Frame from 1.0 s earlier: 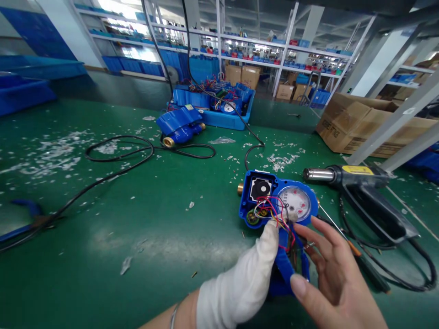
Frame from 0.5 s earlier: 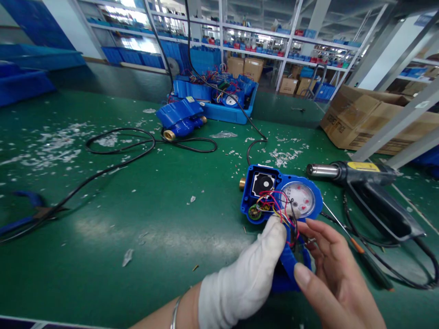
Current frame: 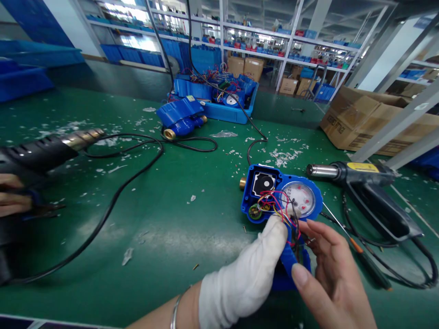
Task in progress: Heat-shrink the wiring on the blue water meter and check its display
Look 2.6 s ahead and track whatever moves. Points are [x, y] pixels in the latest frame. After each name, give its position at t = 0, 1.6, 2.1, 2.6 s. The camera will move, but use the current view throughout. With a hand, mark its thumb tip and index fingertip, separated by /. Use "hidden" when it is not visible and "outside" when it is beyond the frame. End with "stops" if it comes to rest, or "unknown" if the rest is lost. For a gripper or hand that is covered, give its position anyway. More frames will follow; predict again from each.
black heat gun with yellow label: [367, 182] hidden hidden outside
blue water meter display cover: [293, 262] [288, 268] [291, 272] [283, 259]
left hand: [283, 258]/[293, 223] outside/[304, 245] outside/[311, 251] [312, 311]/[297, 241]

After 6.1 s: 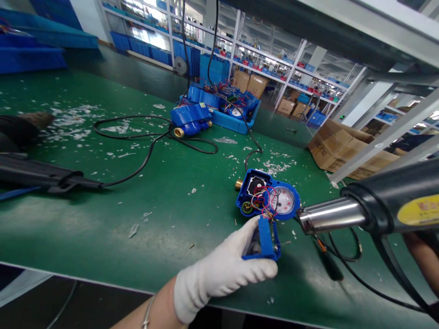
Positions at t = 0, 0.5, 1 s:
left hand: [287, 275]/[278, 230] [282, 275]/[271, 219] [282, 272]/[264, 216]

